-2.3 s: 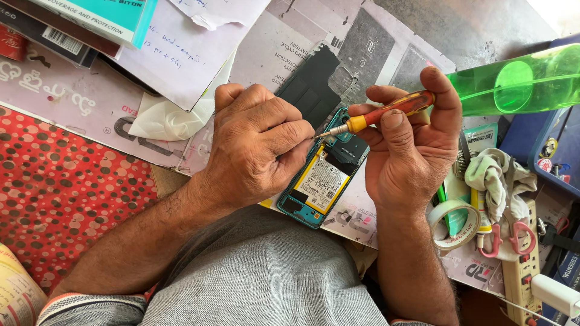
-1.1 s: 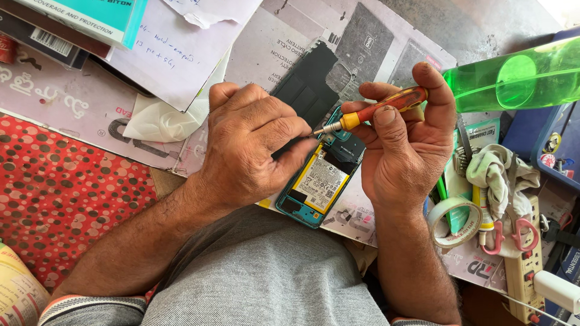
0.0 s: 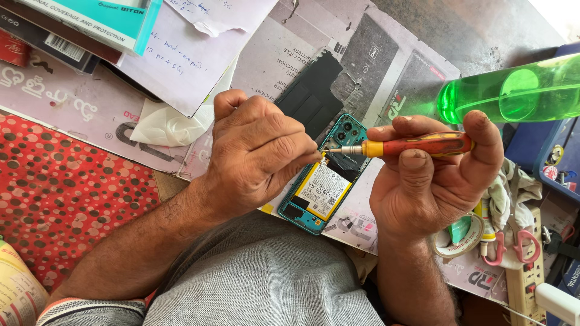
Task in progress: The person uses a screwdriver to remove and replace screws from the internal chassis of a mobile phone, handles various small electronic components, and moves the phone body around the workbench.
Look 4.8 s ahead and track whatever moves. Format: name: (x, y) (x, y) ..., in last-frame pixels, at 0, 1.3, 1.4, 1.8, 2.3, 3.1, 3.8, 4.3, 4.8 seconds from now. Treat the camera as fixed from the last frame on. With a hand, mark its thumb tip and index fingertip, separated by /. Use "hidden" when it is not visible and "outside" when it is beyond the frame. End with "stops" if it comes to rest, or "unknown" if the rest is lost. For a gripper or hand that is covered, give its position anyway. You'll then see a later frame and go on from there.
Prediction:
red and yellow screwdriver: (403, 148) (395, 149) (392, 148) (458, 162) (432, 186) (423, 176) (411, 168) (405, 172) (405, 169)
opened teal smartphone: (327, 176) (327, 176) (327, 176) (327, 176) (340, 165) (339, 167) stops
left hand: (324, 158)/(312, 150) (327, 163)/(311, 152) (328, 166)/(311, 148) (320, 197)/(322, 161) (318, 222)/(317, 183) (319, 221)/(316, 187) (316, 220)/(314, 187) stops
right hand: (417, 154)/(471, 123) (408, 156)/(455, 124) (408, 155)/(455, 123) (461, 172)/(530, 151) (429, 191)/(487, 183) (418, 184)/(465, 171) (403, 175)/(443, 151) (397, 182)/(442, 162) (410, 183)/(444, 162)

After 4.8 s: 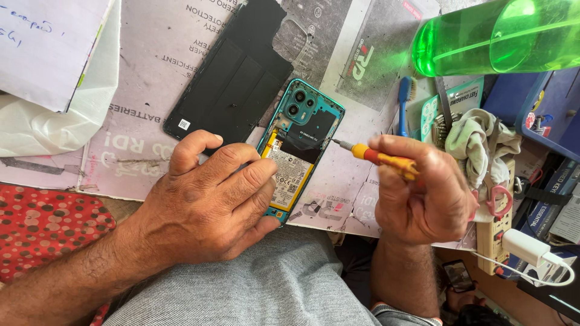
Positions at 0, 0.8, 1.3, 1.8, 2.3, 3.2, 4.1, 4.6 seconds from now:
red and yellow screwdriver: (379, 158) (384, 157) (382, 159) (378, 163) (380, 158) (385, 170) (377, 156) (378, 155)
left hand: (273, 223)/(266, 186) (274, 234)/(270, 184) (274, 234)/(270, 184) (274, 235)/(270, 185) (271, 231)/(271, 180) (275, 240)/(278, 184) (266, 229)/(267, 185) (269, 228)/(270, 184)
right hand: (386, 173)/(431, 151) (386, 176)/(420, 143) (378, 177)/(419, 148) (375, 179)/(412, 147) (371, 171)/(410, 147) (363, 176)/(404, 153) (370, 162)/(408, 142) (373, 159)/(409, 136)

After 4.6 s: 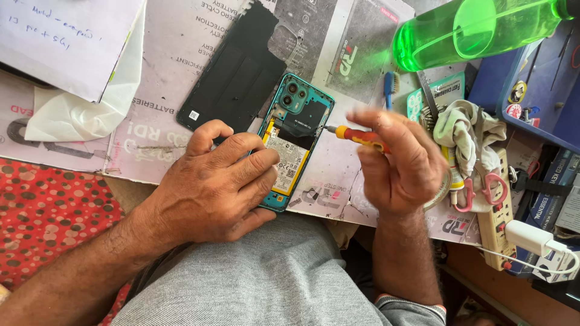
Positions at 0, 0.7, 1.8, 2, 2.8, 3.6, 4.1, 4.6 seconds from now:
red and yellow screwdriver: (360, 137) (358, 134) (364, 127) (362, 131) (361, 129) (362, 134) (290, 113) (267, 90)
opened teal smartphone: (290, 143) (292, 143) (294, 143) (292, 144) (292, 143) (293, 149) (282, 153) (282, 153)
left hand: (271, 217)/(271, 175) (273, 218)/(271, 173) (272, 218)/(273, 173) (272, 218)/(272, 174) (272, 218)/(273, 173) (270, 225)/(270, 184) (195, 201)/(178, 196) (188, 187)/(172, 179)
right hand: (357, 143)/(383, 117) (360, 146)/(382, 120) (376, 132)/(390, 107) (365, 141)/(388, 116) (363, 132)/(382, 108) (363, 135)/(390, 112) (288, 120)/(315, 78) (263, 99)/(281, 55)

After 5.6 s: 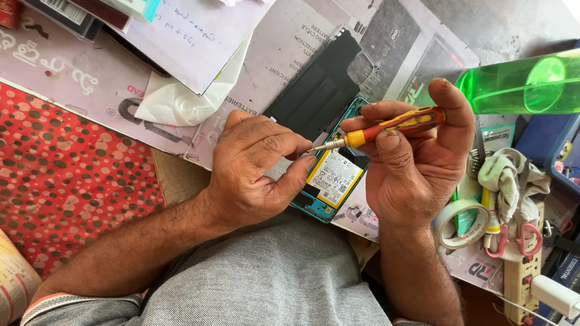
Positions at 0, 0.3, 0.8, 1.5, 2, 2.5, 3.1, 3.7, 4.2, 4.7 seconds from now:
red and yellow screwdriver: (385, 129) (391, 135) (387, 150) (383, 150) (380, 152) (434, 163) (428, 174) (459, 179) (481, 216) (501, 261)
opened teal smartphone: (341, 163) (341, 163) (341, 163) (341, 163) (341, 163) (341, 163) (341, 159) (335, 161) (318, 162) (318, 162)
left hand: (311, 157)/(306, 148) (307, 155)/(305, 151) (309, 157)/(304, 153) (309, 154)/(304, 155) (309, 152)/(305, 154) (318, 153)/(312, 143) (324, 194)/(327, 167) (321, 194)/(323, 171) (353, 192)/(335, 132) (346, 190)/(331, 149)
right hand: (390, 136)/(440, 80) (399, 138)/(449, 88) (381, 161)/(436, 127) (373, 157)/(428, 124) (366, 160)/(425, 127) (433, 167)/(506, 153) (418, 179)/(470, 170) (457, 182)/(527, 179) (484, 214)/(552, 230) (496, 263)/(565, 278)

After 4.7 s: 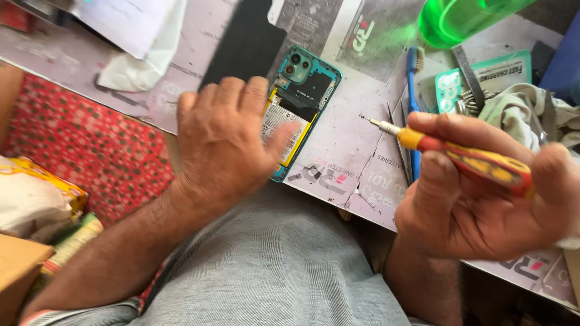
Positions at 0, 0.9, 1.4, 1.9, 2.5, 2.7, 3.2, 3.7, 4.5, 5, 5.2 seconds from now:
red and yellow screwdriver: (453, 156) (454, 192) (435, 186) (421, 169) (412, 144) (418, 137) (408, 134) (424, 139) (428, 148) (424, 150) (392, 145)
opened teal smartphone: (295, 112) (295, 112) (295, 112) (293, 125) (281, 134) (277, 140) (264, 152) (259, 155) (257, 153) (258, 152) (268, 161)
black phone back cover: (243, 50) (204, 54) stops
left hand: (292, 128)/(258, 85) (301, 166)/(252, 97) (293, 170)/(248, 117) (280, 173)/(236, 101) (274, 140)/(251, 82) (272, 140)/(250, 88) (261, 142)/(246, 106) (259, 142)/(247, 104) (260, 140)/(245, 101) (259, 139)/(246, 100) (265, 146)/(254, 112)
right hand: (443, 160)/(553, 158) (440, 194)/(541, 188) (429, 194)/(524, 193) (416, 170)/(515, 162) (408, 143)/(506, 131) (412, 139)/(496, 120) (407, 140)/(449, 118) (418, 143)/(434, 127) (423, 149)/(425, 141) (421, 146)/(425, 136) (390, 147)/(414, 107)

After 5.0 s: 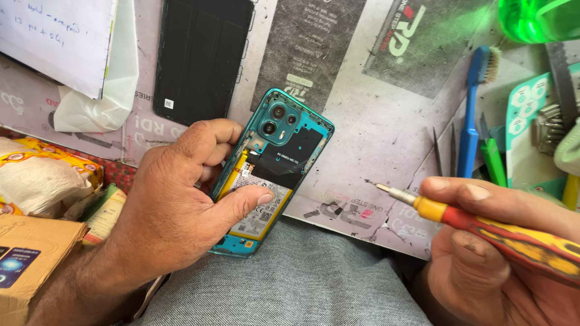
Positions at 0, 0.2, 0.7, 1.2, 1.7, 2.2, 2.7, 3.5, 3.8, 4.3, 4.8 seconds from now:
red and yellow screwdriver: (480, 228) (436, 223) (402, 212) (395, 208) (395, 208) (391, 209) (396, 212) (433, 214) (428, 210) (423, 201) (420, 202)
opened teal smartphone: (269, 173) (279, 183) (289, 178) (288, 181) (289, 180) (288, 180) (287, 179) (163, 189) (158, 198) (160, 196) (152, 196)
left hand: (265, 193)/(248, 140) (273, 200)/(259, 152) (287, 195)/(273, 145) (288, 197)/(273, 145) (288, 197)/(273, 144) (288, 198)/(270, 145) (286, 197)/(268, 144) (164, 211)/(115, 152) (155, 223)/(104, 166) (157, 221)/(104, 164) (150, 218)/(104, 161)
right hand: (478, 230)/(485, 200) (433, 221)/(477, 178) (393, 217)/(470, 216) (389, 213)/(460, 210) (388, 214)/(461, 209) (385, 213)/(455, 210) (389, 218)/(469, 214) (425, 210)/(422, 195) (426, 205)/(421, 195) (429, 199)/(424, 191) (428, 196)/(424, 190)

